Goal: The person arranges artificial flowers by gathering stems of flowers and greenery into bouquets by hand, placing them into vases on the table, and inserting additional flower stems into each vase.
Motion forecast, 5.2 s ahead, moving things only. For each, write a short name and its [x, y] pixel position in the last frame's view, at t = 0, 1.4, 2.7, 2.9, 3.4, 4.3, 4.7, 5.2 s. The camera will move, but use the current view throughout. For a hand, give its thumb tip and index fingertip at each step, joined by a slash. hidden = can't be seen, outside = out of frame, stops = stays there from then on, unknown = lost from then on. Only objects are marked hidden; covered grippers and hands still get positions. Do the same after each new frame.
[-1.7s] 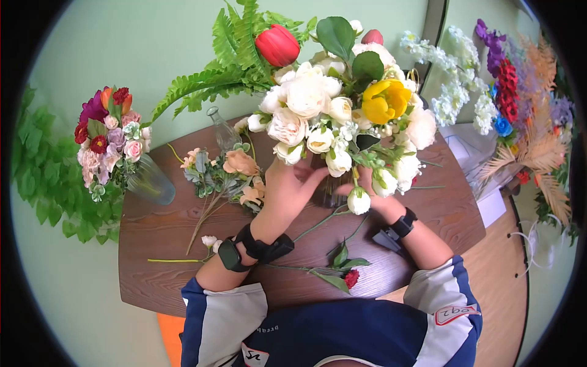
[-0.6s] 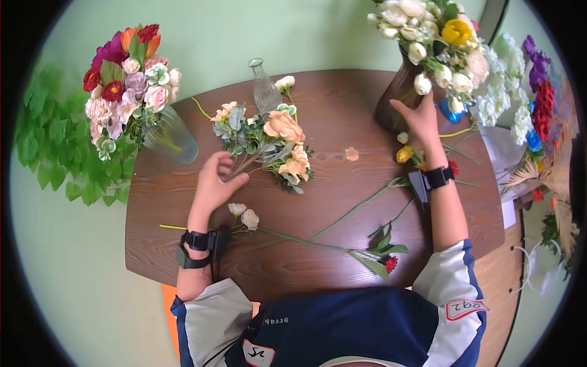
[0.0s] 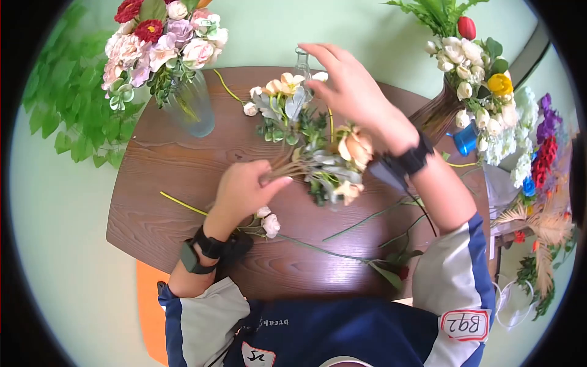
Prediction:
peach and yellow rose bouquet: [330, 165] [232, 151] [199, 37] [262, 94] [387, 197] [103, 131] [147, 104] [178, 98]
small clear glass vase: [304, 72] [328, 208] stops
white peony stem with yellow-green stalk: [329, 110] [346, 122] [483, 130] [467, 134] [374, 78] hidden hidden hidden
left hand: [284, 177]/[261, 181] [217, 141]/[221, 153] [211, 90]/[220, 95] [271, 113]/[279, 141] [384, 133]/[401, 145] [122, 130]/[139, 139] [147, 118]/[168, 124] [148, 114]/[179, 116]
right hand: [315, 82]/[308, 47] [344, 124]/[354, 121] [468, 164]/[472, 166] [445, 179]/[449, 180] [373, 205]/[372, 198] [322, 125]/[309, 112] [274, 118]/[250, 106] [280, 106]/[272, 91]

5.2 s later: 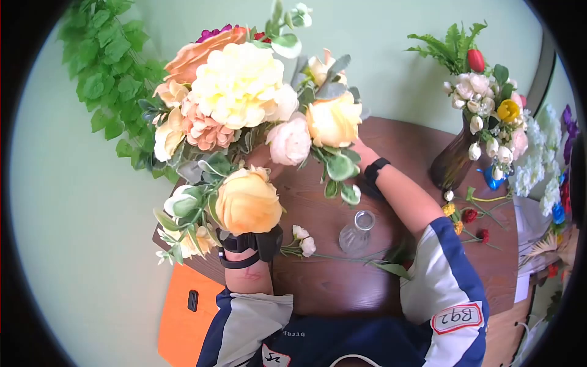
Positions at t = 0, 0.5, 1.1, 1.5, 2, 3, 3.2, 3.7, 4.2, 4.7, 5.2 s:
peach and yellow rose bouquet: [248, 138] [252, 129] [286, 146] [306, 148] [321, 174] [350, 185] [343, 179] [337, 158] [345, 162] [347, 155] [342, 156]
white peony stem with yellow-green stalk: hidden hidden [462, 242] [440, 192] [418, 204] hidden hidden hidden hidden hidden hidden
left hand: [224, 144]/[244, 148] [246, 136]/[271, 141] [284, 187]/[307, 167] [319, 191]/[336, 178] [322, 220]/[318, 201] [335, 177]/[333, 165] [354, 175]/[351, 165] [314, 218]/[316, 209] [331, 182]/[333, 179] [347, 185]/[349, 187] [330, 181]/[336, 188]
right hand: [324, 147]/[317, 134] [328, 127]/[328, 124] [483, 256]/[458, 239] [464, 185]/[442, 163] [448, 179]/[439, 177] [443, 196]/[455, 192] [457, 183]/[467, 178] [403, 204]/[414, 184] [422, 207]/[444, 187] [383, 240]/[387, 236] [410, 250]/[478, 225]

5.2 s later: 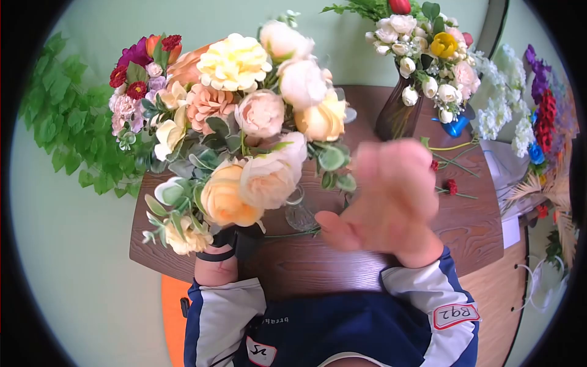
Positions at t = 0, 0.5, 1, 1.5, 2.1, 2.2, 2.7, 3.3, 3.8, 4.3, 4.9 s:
peach and yellow rose bouquet: [243, 133] [259, 159] [186, 126] [166, 129] [193, 95] [180, 87] [133, 98] [151, 90] [135, 112] [208, 130] [297, 212]
white rosebud stem with green leaf: [431, 151] [431, 151] [431, 151] [431, 151] [431, 151] [431, 151] [422, 149] [419, 148] [400, 152] [479, 104] [497, 120]
left hand: [234, 161]/[245, 166] [234, 113]/[245, 125] [203, 125]/[207, 153] [194, 139]/[194, 170] [278, 167]/[289, 162] [259, 135]/[284, 174] [190, 117]/[193, 167] [206, 114]/[207, 159] [210, 113]/[207, 156] [223, 117]/[219, 153] [254, 133]/[237, 153]
right hand: [311, 219]/[368, 178] [330, 234]/[274, 131] [311, 185]/[324, 97] [256, 202]/[255, 203] [273, 174]/[262, 179] [270, 175]/[258, 183] [371, 159]/[370, 151] [429, 152]/[424, 147] [408, 153]/[408, 151] [477, 107]/[473, 85] [565, 223]/[564, 200]

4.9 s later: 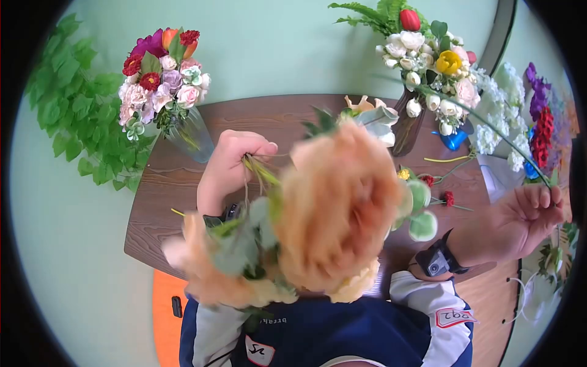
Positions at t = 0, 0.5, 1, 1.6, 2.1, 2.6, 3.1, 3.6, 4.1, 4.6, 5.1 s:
peach and yellow rose bouquet: [307, 211] [344, 235] [352, 232] [310, 264] [311, 186] [296, 180] [218, 145] [197, 128] [184, 132] [226, 129] [245, 121]
white peony stem with yellow-green stalk: [251, 226] [251, 226] [251, 226] [251, 226] [251, 226] [251, 226] hidden hidden hidden [417, 191] [470, 138]
white rosebud stem with green leaf: [495, 133] [435, 159] [424, 160] [391, 202] [407, 169] [387, 131] hidden hidden hidden hidden hidden
left hand: [272, 132]/[252, 151] [289, 155]/[274, 133] [303, 158]/[290, 136] [302, 170]/[289, 173] [290, 159]/[293, 150] [289, 156]/[293, 150] [258, 189]/[259, 179] [213, 180]/[200, 160] [232, 213]/[220, 193] [220, 170]/[208, 150] [225, 173]/[215, 153]
right hand: [557, 224]/[556, 203] [513, 182]/[501, 169] [491, 182]/[470, 188] [356, 231]/[378, 207] [428, 205]/[460, 163] [411, 163]/[405, 148] [409, 142]/[412, 124] [257, 253]/[242, 240] [288, 256]/[275, 245] [522, 190]/[515, 196] [559, 194]/[551, 215]

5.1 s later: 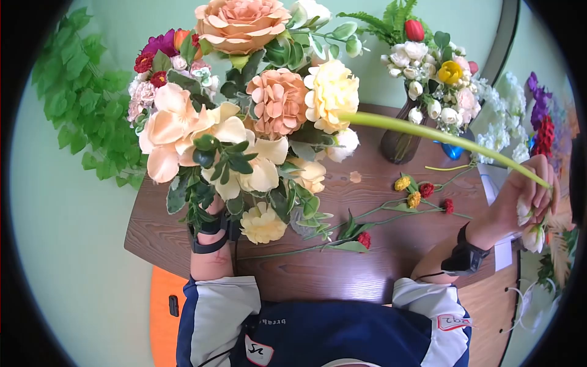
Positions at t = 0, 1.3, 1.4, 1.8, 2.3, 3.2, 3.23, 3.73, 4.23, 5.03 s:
peach and yellow rose bouquet: [252, 124] [290, 118] [292, 123] [345, 150] [377, 148] [339, 180] [335, 181] [318, 158] [328, 180] [330, 176]
white peony stem with yellow-green stalk: [468, 145] [453, 138] [449, 143] [449, 150] [434, 152] [414, 231] [406, 236] [385, 210] [393, 219] [385, 215]
left hand: [231, 173]/[222, 153] [249, 126]/[250, 107] [250, 149]/[252, 128] [267, 147]/[263, 144] [278, 165]/[267, 162] [299, 174]/[299, 157] [298, 173]/[297, 156] [279, 175]/[285, 168] [287, 169]/[286, 159] [288, 167]/[286, 156]
right hand: [554, 198]/[547, 219] [541, 200]/[538, 204] [536, 197]/[534, 200] [515, 179]/[515, 178] [485, 161]/[490, 155] [410, 196]/[396, 179] [399, 200]/[385, 175] [381, 200]/[390, 179] [378, 207]/[390, 189] [376, 183]/[391, 158]

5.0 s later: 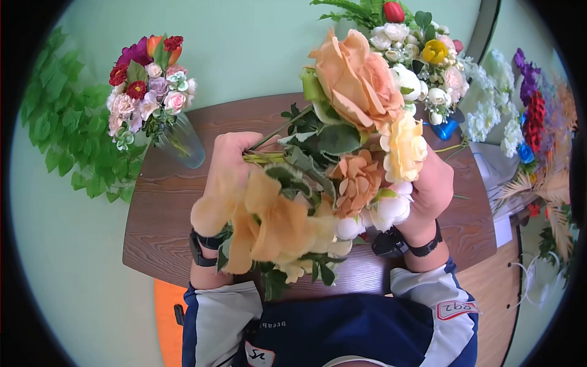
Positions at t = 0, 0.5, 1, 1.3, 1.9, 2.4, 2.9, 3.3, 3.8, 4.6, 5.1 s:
peach and yellow rose bouquet: [316, 170] [271, 145] [252, 130] [289, 158] [195, 111] [185, 112] [196, 120] [222, 126] [111, 138] [137, 132] [129, 137]
red flower stem with green leaves: [321, 240] [321, 240] [321, 240] [321, 240] [321, 240] [317, 253] [359, 182] [373, 139] [402, 122] [323, 123] [306, 193]
left hand: [272, 165]/[269, 153] [261, 179]/[263, 172] [239, 167]/[248, 157] [239, 156]/[251, 145] [222, 143]/[234, 138] [218, 156]/[223, 159] [225, 153]/[222, 163] [243, 134]/[235, 154] [184, 121]/[192, 167] [217, 119]/[218, 163] [215, 120]/[218, 168]
right hand: [365, 175]/[379, 146] [388, 154]/[394, 145] [346, 190]/[353, 129] [318, 233]/[325, 129] [370, 164]/[367, 138] [328, 234]/[326, 232] [388, 166]/[381, 164] [407, 124]/[400, 119] [436, 109]/[433, 97] [324, 163]/[329, 135] [302, 197]/[298, 189]

